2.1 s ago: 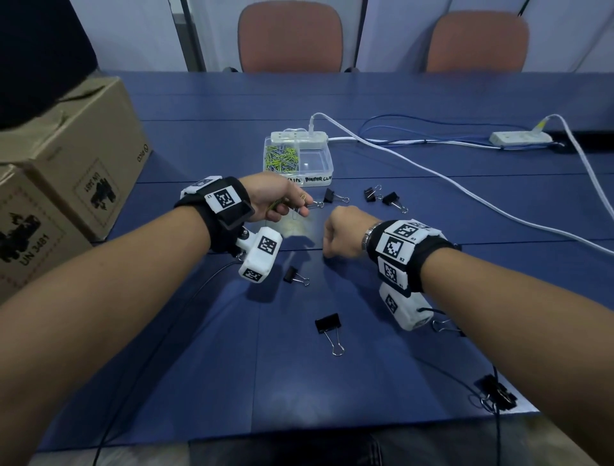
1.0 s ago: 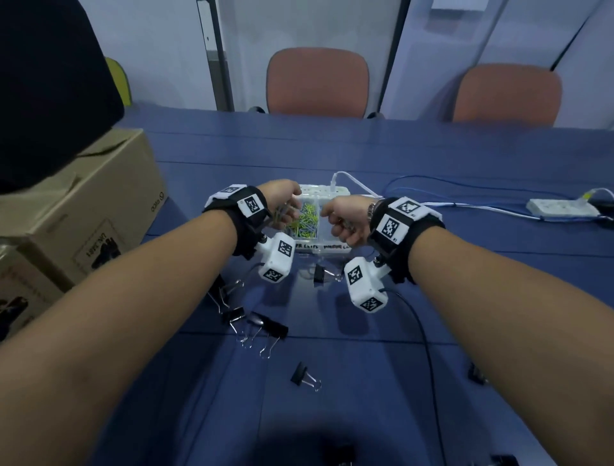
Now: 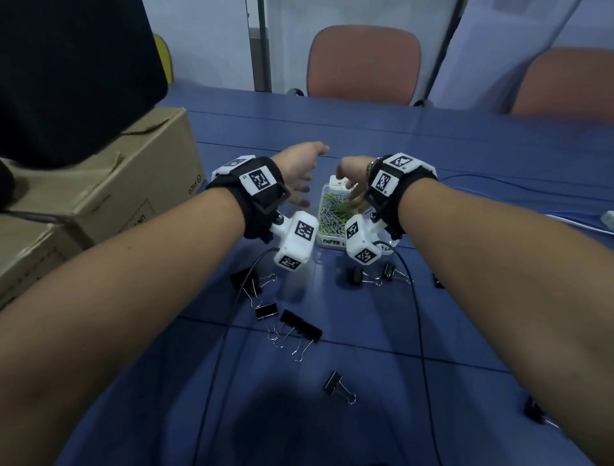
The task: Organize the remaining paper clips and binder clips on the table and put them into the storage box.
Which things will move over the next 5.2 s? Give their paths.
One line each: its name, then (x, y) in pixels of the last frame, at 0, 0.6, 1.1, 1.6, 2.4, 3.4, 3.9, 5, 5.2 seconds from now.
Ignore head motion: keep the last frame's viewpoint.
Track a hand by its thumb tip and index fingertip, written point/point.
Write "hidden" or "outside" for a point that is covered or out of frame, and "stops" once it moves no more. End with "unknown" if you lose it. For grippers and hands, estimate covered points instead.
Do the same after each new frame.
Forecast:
small black binder clip: (337, 386) (337, 386) (387, 382) hidden hidden hidden hidden hidden hidden
black binder clip: outside outside outside (390, 457) (359, 375) (358, 381) (347, 388) (356, 375) (362, 344)
bunch of black binder clips: outside outside outside outside (491, 400) (479, 370) (471, 370) (512, 392) (499, 356)
black binder clip: (536, 412) (536, 412) (536, 412) (536, 412) hidden (474, 355) hidden (503, 347) (503, 347)
left hand: (329, 151)/(318, 169) (353, 200)/(342, 196) outside/(417, 430) outside (378, 418)/(384, 371) (369, 405)/(367, 393) (357, 415)/(357, 391) (365, 401)/(375, 393) (371, 361)/(377, 364)
right hand: (343, 177)/(343, 182) (379, 170)/(375, 189) outside/(485, 424) outside (506, 456)/(480, 405) (485, 425)/(464, 343) (487, 413)/(470, 369) (502, 425)/(525, 400) (504, 365)/(509, 372)

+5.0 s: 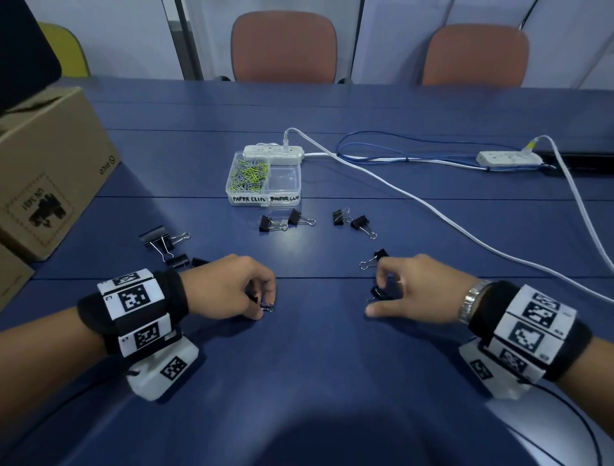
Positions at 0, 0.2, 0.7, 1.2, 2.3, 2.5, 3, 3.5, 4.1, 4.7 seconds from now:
black binder clip: (258, 299) (262, 273) hidden hidden hidden hidden hidden hidden hidden hidden
bunch of black binder clips: (386, 289) (376, 264) (316, 162) (284, 145) (277, 170) (275, 175) (275, 175) (275, 175) (275, 175) hidden
bunch of black binder clips: (159, 240) (159, 240) (159, 240) (159, 240) (150, 231) (151, 240) (150, 247) (144, 255) (230, 192) (294, 146)
pair of black binder clips: (200, 262) (200, 262) (200, 262) (200, 262) (200, 262) (195, 264) (198, 267) (214, 267) (270, 231) (331, 139)
left hand: (263, 316)/(270, 307) (267, 283)/(272, 284) (289, 152)/(290, 159) (265, 149)/(276, 152) (170, 271)/(191, 235) (178, 279)/(185, 227) (172, 268)/(179, 243) (171, 266)/(169, 257) (240, 197)/(232, 190) (293, 174)/(304, 152)
right hand: (366, 308)/(387, 289) (370, 264)/(374, 269) (321, 146)/(320, 158) (294, 136)/(290, 137) (238, 175)/(235, 179) (205, 279)/(200, 248) (203, 287)/(194, 259) (216, 279)/(215, 271) (276, 240)/(268, 238) (332, 151)/(326, 146)

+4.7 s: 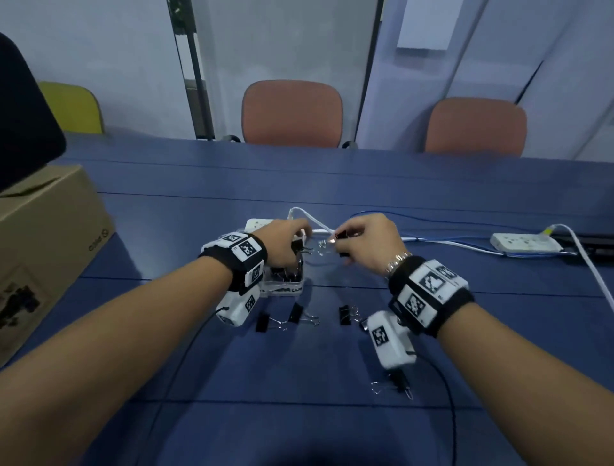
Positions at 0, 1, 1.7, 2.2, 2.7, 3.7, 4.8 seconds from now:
bunch of black binder clips: (298, 246) (280, 255) hidden hidden hidden hidden hidden
black binder clip: (266, 323) (266, 323) hidden hidden (311, 328) (312, 330) (292, 253)
black binder clip: (298, 314) (298, 314) (306, 317) (315, 331) (318, 328) (314, 332) (292, 253)
black binder clip: (346, 314) hidden hidden (364, 338) (364, 349) (361, 350) (363, 301)
black binder clip: (369, 326) (369, 326) hidden hidden (381, 356) hidden (367, 304)
black binder clip: (397, 381) (397, 381) (397, 381) (389, 379) (384, 372) hidden (369, 307)
left hand: (295, 264)/(309, 239) (264, 249)/(272, 244) (304, 344)/(304, 312) (307, 347)/(310, 329) (307, 339)/(319, 325) (312, 347)/(320, 324) (292, 264)/(295, 248)
right hand: (339, 248)/(333, 243) (298, 234)/(284, 227) (342, 327)/(336, 304) (367, 397)/(361, 335) (396, 403)/(367, 360) (368, 367)/(360, 360) (356, 299)/(346, 293)

